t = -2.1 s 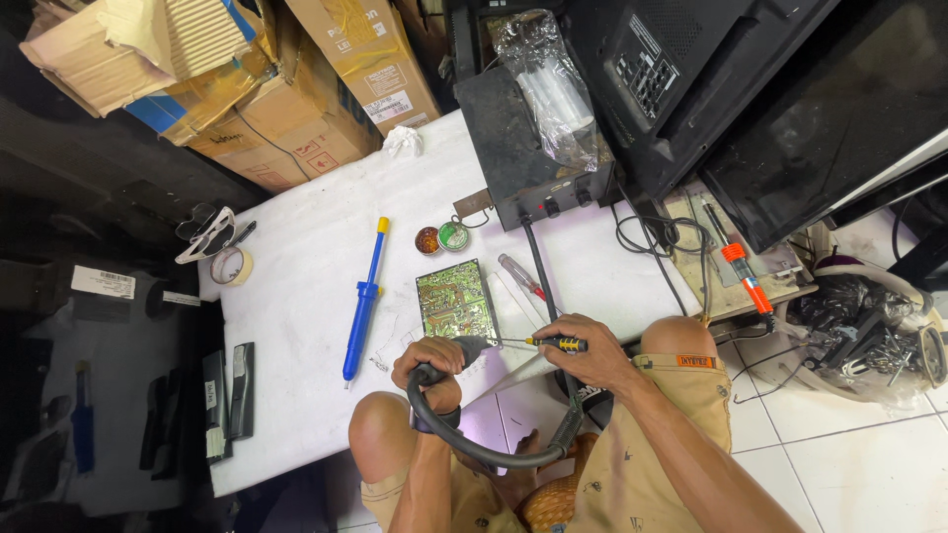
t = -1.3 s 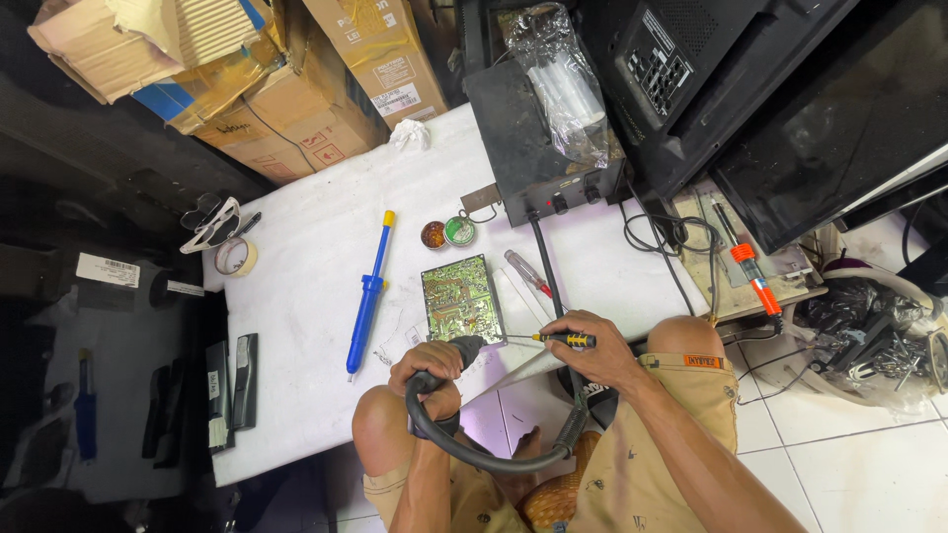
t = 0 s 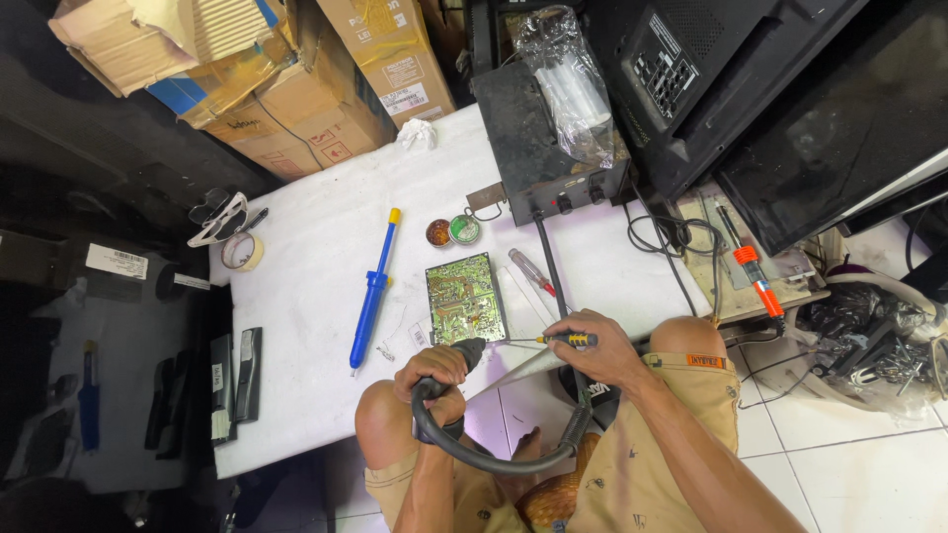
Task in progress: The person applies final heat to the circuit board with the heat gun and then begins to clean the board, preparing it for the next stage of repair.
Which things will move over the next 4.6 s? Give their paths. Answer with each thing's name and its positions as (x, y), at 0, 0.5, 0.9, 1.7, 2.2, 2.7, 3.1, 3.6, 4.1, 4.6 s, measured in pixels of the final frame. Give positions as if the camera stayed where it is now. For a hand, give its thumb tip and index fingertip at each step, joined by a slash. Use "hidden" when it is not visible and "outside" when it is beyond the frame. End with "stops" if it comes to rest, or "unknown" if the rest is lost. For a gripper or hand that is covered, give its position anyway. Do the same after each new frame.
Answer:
black heat gun with hose: (450, 366) (455, 364) (453, 364) (423, 321) (391, 346) (382, 341) (388, 339) (390, 339) stops
yellow and black screwdriver: (552, 339) (544, 347) (555, 340) (548, 307) (461, 240) (461, 237) (471, 240) (462, 238) stops
left hand: (423, 411)/(447, 377) (446, 410)/(456, 380) (447, 415)/(455, 378) (378, 370)/(417, 339) (393, 383)/(415, 355) (386, 373)/(409, 352) (383, 373)/(411, 351) (388, 374)/(415, 352) (396, 374)/(419, 352) (399, 373)/(422, 352)
right hand: (552, 343)/(545, 336) (544, 352)/(532, 344) (558, 347)/(543, 335) (539, 315)/(536, 302) (452, 246)/(455, 240) (449, 240)/(452, 235) (459, 243)/(464, 238) (450, 242)/(455, 237) stops

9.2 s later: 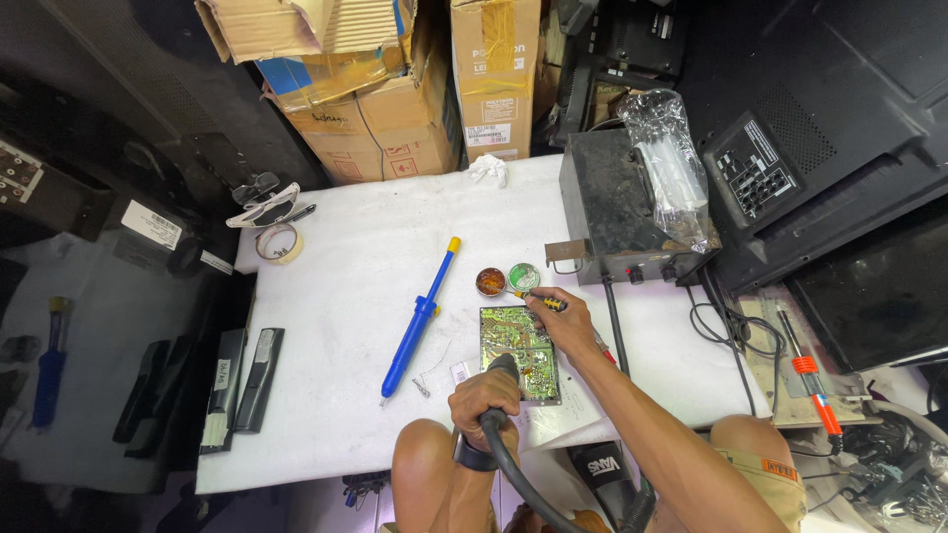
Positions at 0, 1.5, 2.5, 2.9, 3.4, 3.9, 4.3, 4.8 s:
black heat gun with hose: (498, 385) (496, 385) (494, 384) (494, 385) (498, 387) (509, 387) (511, 383) (524, 383)
yellow and black screwdriver: (535, 298) (535, 294) (529, 290) (523, 289) (582, 339) (608, 375) (598, 381) (598, 385)
left hand: (505, 433)/(517, 410) (506, 434)/(516, 412) (505, 436)/(515, 413) (506, 439)/(515, 413) (500, 427)/(511, 408) (489, 453)/(503, 403) (504, 452)/(510, 403) (518, 453)/(521, 400)
right hand: (526, 297)/(528, 296) (524, 294)/(526, 291) (519, 292)/(522, 286) (513, 289)/(515, 285) (577, 344)/(576, 335) (603, 381)/(604, 361) (598, 391)/(596, 373) (600, 399)/(594, 385)

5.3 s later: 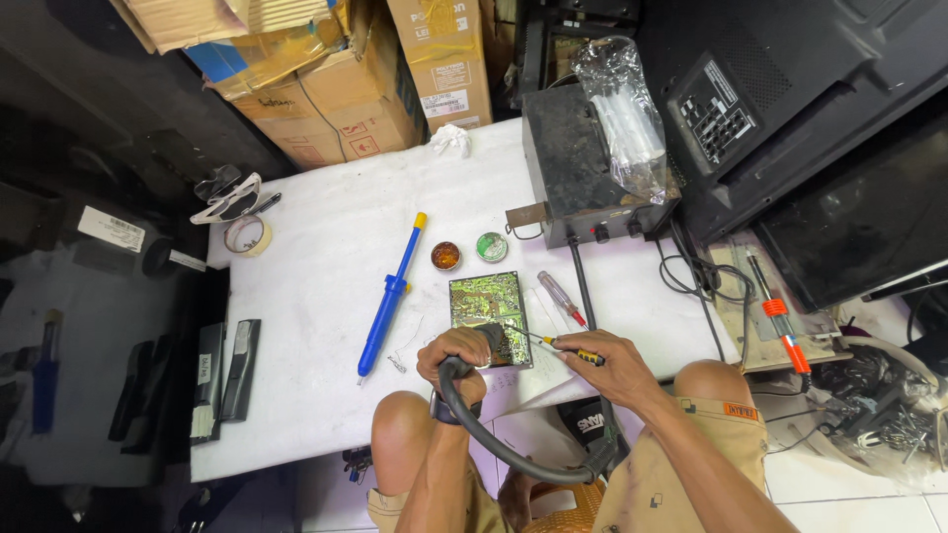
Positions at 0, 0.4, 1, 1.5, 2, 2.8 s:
left hand: (461, 412)/(474, 364) (463, 411)/(476, 362) (464, 417)/(475, 368) (456, 416)/(468, 364) (470, 413)/(480, 362) (456, 385)/(475, 345)
right hand: (562, 356)/(556, 348) (569, 354)/(557, 338) (572, 356)/(559, 343) (576, 353)/(563, 342) (576, 353)/(562, 340) (579, 349)/(571, 332)

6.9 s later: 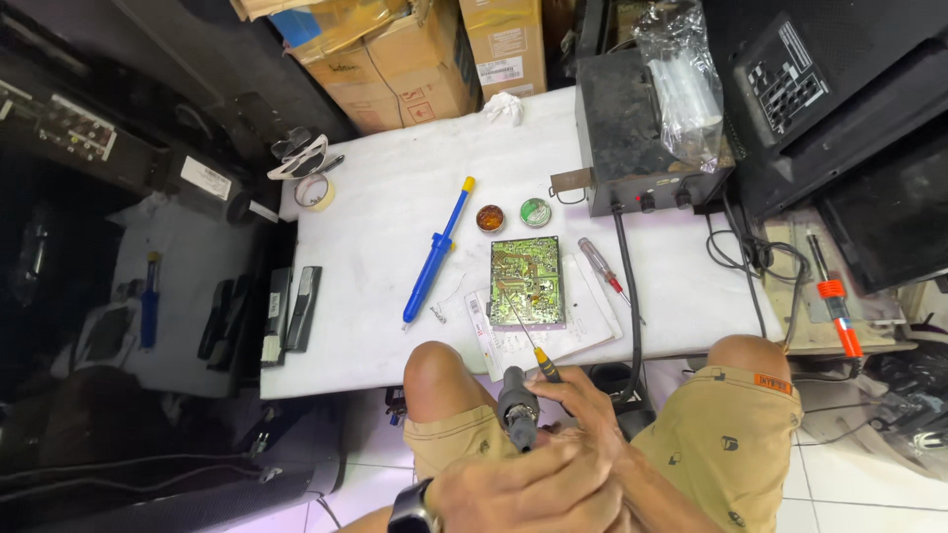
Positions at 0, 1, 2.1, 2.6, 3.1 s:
black heat gun with hose: (518, 412) (526, 421) (503, 406) (548, 439) (549, 430)
yellow and black screwdriver: (541, 358) (564, 361) (541, 349) (677, 305) (660, 247)
left hand: (593, 487)/(548, 435) (485, 420)/(541, 382) (474, 387)/(527, 389) (552, 419)/(562, 410) (577, 417)/(563, 407)
right hand: (529, 417)/(532, 387) (539, 425)/(548, 395) (500, 435)/(529, 380) (690, 306)/(671, 310) (690, 232)/(681, 226)

